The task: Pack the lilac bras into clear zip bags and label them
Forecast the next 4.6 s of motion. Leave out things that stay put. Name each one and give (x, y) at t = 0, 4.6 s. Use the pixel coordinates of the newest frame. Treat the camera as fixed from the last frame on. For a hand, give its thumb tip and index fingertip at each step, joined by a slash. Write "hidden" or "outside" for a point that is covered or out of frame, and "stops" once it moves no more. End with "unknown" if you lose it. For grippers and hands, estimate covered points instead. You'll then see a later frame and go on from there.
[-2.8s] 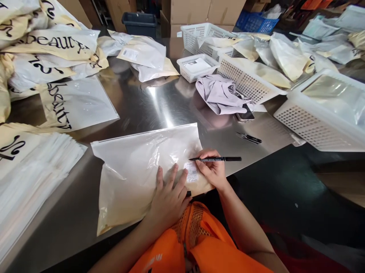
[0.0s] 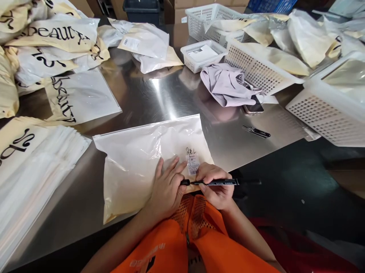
black marker pen: (220, 182) (210, 104)
left hand: (184, 182)/(185, 184) (31, 18)/(27, 12)
right hand: (201, 184)/(205, 184) (213, 137)/(210, 136)

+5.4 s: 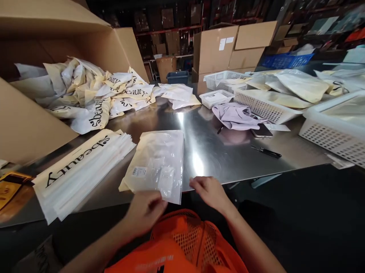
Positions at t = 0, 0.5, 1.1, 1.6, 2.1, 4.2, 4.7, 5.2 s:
clear zip bag with cream edge: (157, 163) (156, 170) (147, 175) (151, 181) (181, 171) (148, 152) (163, 156) (153, 144)
lilac bra: hidden hidden hidden hidden hidden (223, 130) (196, 141) (171, 151)
left hand: (162, 194)/(153, 204) (158, 214)/(155, 231) (135, 223)/(140, 225) (169, 200)/(170, 222) (132, 210)/(129, 214) (132, 152)/(133, 151) (146, 168)/(144, 178) (155, 152)/(157, 147)

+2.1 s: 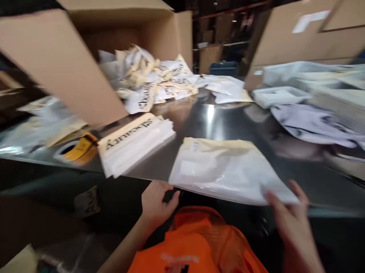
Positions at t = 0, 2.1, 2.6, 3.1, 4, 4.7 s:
clear zip bag with cream edge: (225, 171) (186, 142) (202, 150) (198, 135) stops
lilac bra: hidden (299, 138) (254, 143) (219, 147) (223, 157) (208, 156)
left hand: (176, 190)/(171, 192) (174, 139)/(175, 137) (187, 157)/(183, 165) (202, 143)/(204, 139) (153, 149)/(152, 146) (216, 195)/(225, 195)
right hand: (265, 187)/(288, 182) (295, 140)/(295, 139) unknown

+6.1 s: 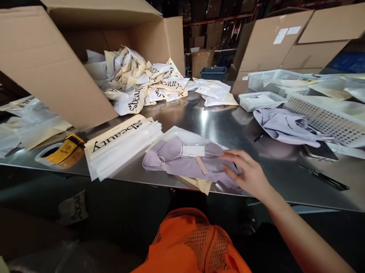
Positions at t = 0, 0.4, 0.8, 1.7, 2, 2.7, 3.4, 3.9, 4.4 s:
lilac bra: (188, 162) (189, 161) (192, 161) (189, 160) (193, 160) (189, 164) (194, 162) (202, 130) (197, 152)
right hand: (222, 165)/(217, 158) (210, 152)/(211, 153) (213, 134)/(213, 137) (212, 146)/(209, 144) (216, 135)/(219, 136) (255, 173)/(263, 188) (233, 172)/(228, 170) (314, 131)/(318, 128) unknown

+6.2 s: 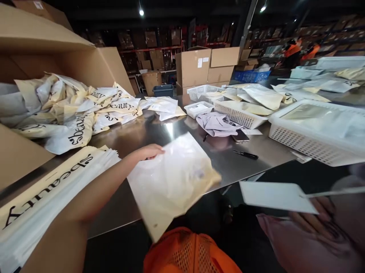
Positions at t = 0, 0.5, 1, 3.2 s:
clear zip bag with cream edge: (171, 180) (159, 170) (158, 169) (185, 169)
left hand: (166, 155)/(160, 155) (166, 185)/(174, 208) (154, 192)/(156, 195) (167, 208)/(163, 223)

